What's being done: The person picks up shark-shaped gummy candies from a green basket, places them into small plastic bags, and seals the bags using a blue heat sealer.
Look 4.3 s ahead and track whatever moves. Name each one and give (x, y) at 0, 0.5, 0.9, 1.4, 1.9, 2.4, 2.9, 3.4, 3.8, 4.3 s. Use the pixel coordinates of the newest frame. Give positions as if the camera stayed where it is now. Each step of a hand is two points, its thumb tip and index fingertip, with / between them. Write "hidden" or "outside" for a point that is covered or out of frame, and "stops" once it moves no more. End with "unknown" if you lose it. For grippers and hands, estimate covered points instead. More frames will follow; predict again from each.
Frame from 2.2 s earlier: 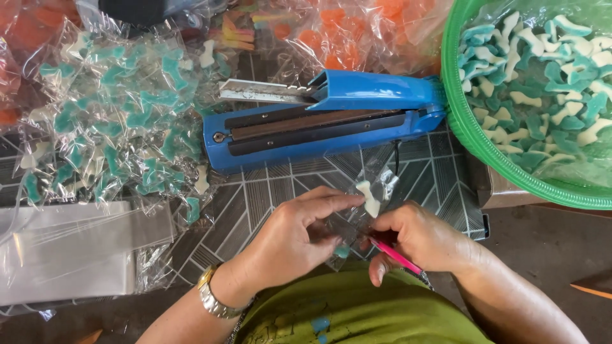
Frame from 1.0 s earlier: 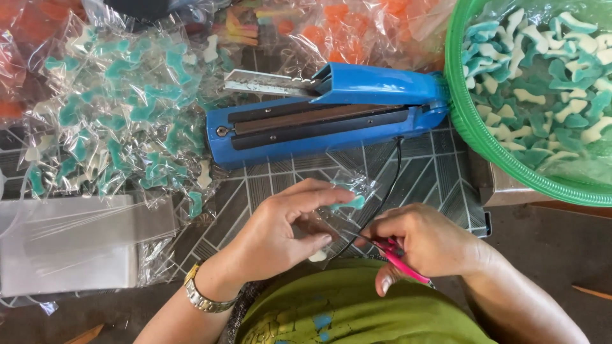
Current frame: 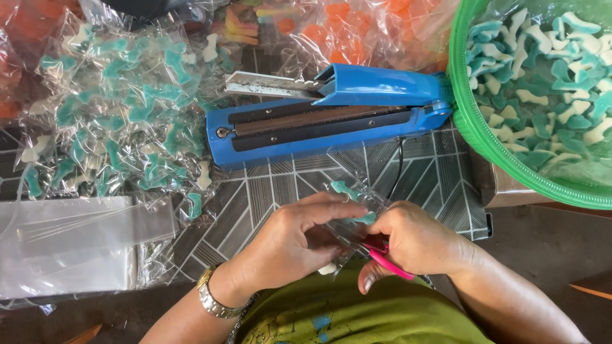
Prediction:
pink-handled scissors: (375, 254) (408, 239) (430, 211) (432, 253) (341, 198) (335, 199) (352, 197) stops
narrow clear plastic bag: (98, 227) (98, 227) (98, 227) (98, 227) (98, 227) (113, 221) (123, 219) (239, 212) (296, 193) (348, 198)
wrapped teal and white gummy packets: (345, 243) (183, 151) hidden hidden hidden hidden hidden hidden hidden hidden
single wrapped teal gummy: (344, 189) (344, 189) (344, 189) (272, 205) hidden hidden hidden hidden hidden hidden
left hand: (344, 248)/(366, 212) (181, 137)/(165, 105) (300, 200)/(317, 191) (246, 207)/(265, 190) (150, 215)/(139, 201) (157, 232)/(163, 231) (164, 235)/(160, 229) (290, 241)/(289, 242) (383, 253)/(358, 198) (366, 241)/(355, 186)
right hand: (357, 293)/(377, 260) (389, 275)/(377, 219) (409, 242)/(422, 200) (418, 286)/(411, 228) (341, 210)/(336, 166) (350, 211)/(349, 170) (376, 221)/(373, 193) (310, 222)/(292, 209) (365, 206)/(354, 204) (373, 193)/(367, 186)

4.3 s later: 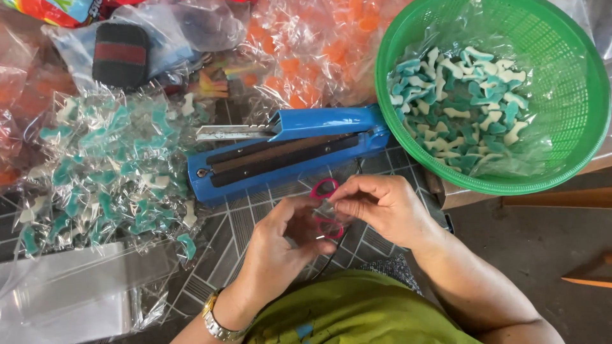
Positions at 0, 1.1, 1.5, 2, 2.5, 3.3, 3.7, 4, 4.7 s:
narrow clear plastic bag: (320, 216) (300, 222) (300, 221) (301, 224) (309, 226) (293, 232) (300, 238) (297, 244) (291, 215)
teal and white shark gummy: hidden hidden hidden hidden (333, 182) (304, 204) (303, 221) (298, 228) (270, 240)
left hand: (336, 249)/(320, 203) (295, 217)/(303, 210) (295, 217)/(303, 207) (295, 218)/(301, 211) (307, 227)/(316, 219) (294, 222)/(298, 209) (321, 238)/(306, 197) (295, 229)/(302, 204) (289, 243)/(288, 238)
right hand: (336, 207)/(331, 202) (449, 100)/(436, 76) (447, 94)/(446, 89) (448, 104)/(430, 89) (338, 184)/(337, 169) (309, 216)/(312, 197) (304, 222)/(300, 215) (299, 212)/(297, 212) (309, 225)/(289, 194)

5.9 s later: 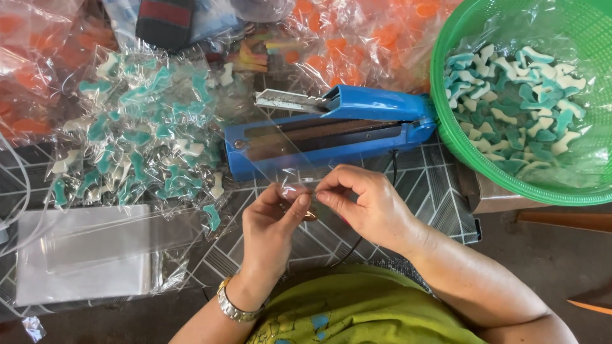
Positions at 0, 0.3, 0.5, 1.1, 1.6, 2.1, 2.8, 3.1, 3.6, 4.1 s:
narrow clear plastic bag: (282, 160) (289, 163) (267, 154) (263, 172) (269, 192) (267, 205) (265, 170) (283, 175) (296, 156) (330, 138)
teal and white shark gummy: (320, 201) (321, 199) (313, 192) (316, 191) (325, 191) (327, 192) (321, 208) (321, 212) (328, 198) (331, 154)
left hand: (309, 195)/(308, 194) (318, 206)/(313, 201) (310, 199)/(306, 197) (326, 204)/(315, 198) (309, 195)/(301, 197) (306, 200)/(303, 195) (308, 199)/(272, 171) (312, 203)/(267, 159) (312, 190)/(295, 164) (335, 162)/(337, 170)
right hand: (317, 193)/(315, 193) (323, 187)/(323, 169) (324, 209)/(329, 171) (328, 203)/(336, 173) (323, 207)/(327, 174) (324, 211)/(324, 178) (327, 207)/(328, 202) (322, 212)/(324, 208) (330, 184)/(327, 185) (319, 185)/(329, 136)

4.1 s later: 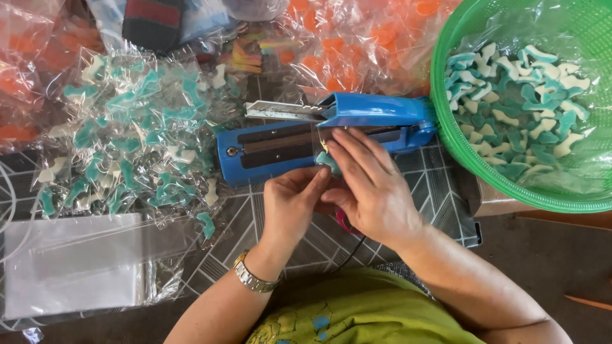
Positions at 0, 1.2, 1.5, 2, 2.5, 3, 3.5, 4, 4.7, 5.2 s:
right hand: (315, 196)/(326, 144) (289, 73)/(301, 23) (282, 79)/(299, 31) (279, 87)/(288, 57) (281, 87)/(294, 59) (280, 91)/(293, 71) (280, 90)/(292, 61) (282, 85)/(299, 50) (350, 148)/(326, 129) (355, 143)/(328, 122)

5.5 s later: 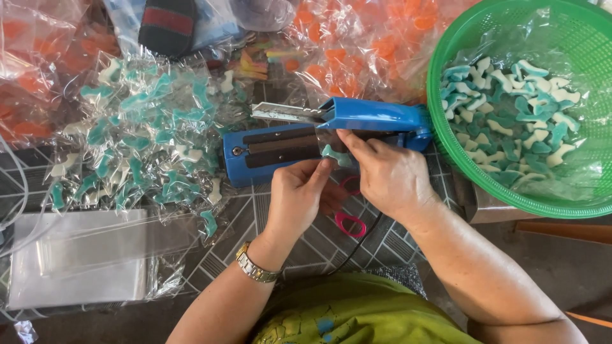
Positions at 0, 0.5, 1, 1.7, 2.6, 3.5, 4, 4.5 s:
narrow clear plastic bag: (334, 140) (342, 138) (347, 151) hidden hidden (346, 149) (342, 143) (343, 139)
left hand: (329, 161)/(339, 172) (332, 160)/(340, 182) (339, 161)/(352, 169) (436, 86)/(422, 47) (406, 84)/(381, 101) (324, 192)/(327, 189) (338, 167)/(344, 170) (338, 159)/(347, 168)
right hand: (361, 154)/(341, 130) (377, 86)/(396, 109) (299, 79)/(317, 34) (288, 93)/(304, 53) (308, 100)/(323, 70) (322, 57)/(331, 36) (362, 153)/(340, 128) (372, 155)/(349, 126)

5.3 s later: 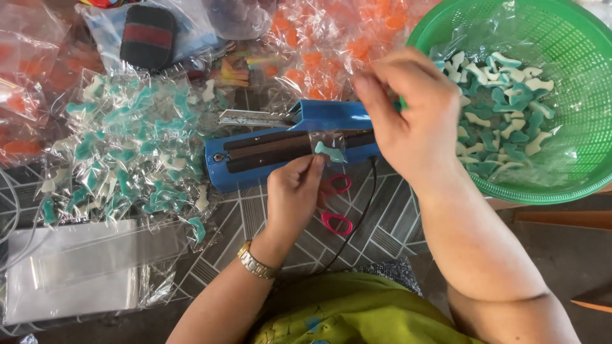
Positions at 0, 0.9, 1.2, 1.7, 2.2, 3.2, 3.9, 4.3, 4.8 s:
narrow clear plastic bag: (327, 141) (328, 158) (328, 158) (329, 158) (328, 157) (328, 156) (326, 149) (321, 150) (321, 149)
teal and white shark gummy: (329, 152) (330, 166) stops
left hand: (320, 159)/(333, 167) (323, 174)/(331, 191) (325, 175)/(329, 176) (329, 175)/(331, 173) (329, 174)/(336, 181) (332, 179)/(334, 178) (325, 171)/(332, 178) (325, 173)/(331, 181) (321, 171)/(330, 183)
right hand: (360, 78)/(365, 88) (282, 89)/(292, 70) (280, 95)/(288, 71) (283, 97)/(289, 72) (282, 97)/(289, 77) (283, 96)/(292, 81) (311, 57)/(299, 50) (341, 157)/(326, 135) (352, 162)/(331, 132)

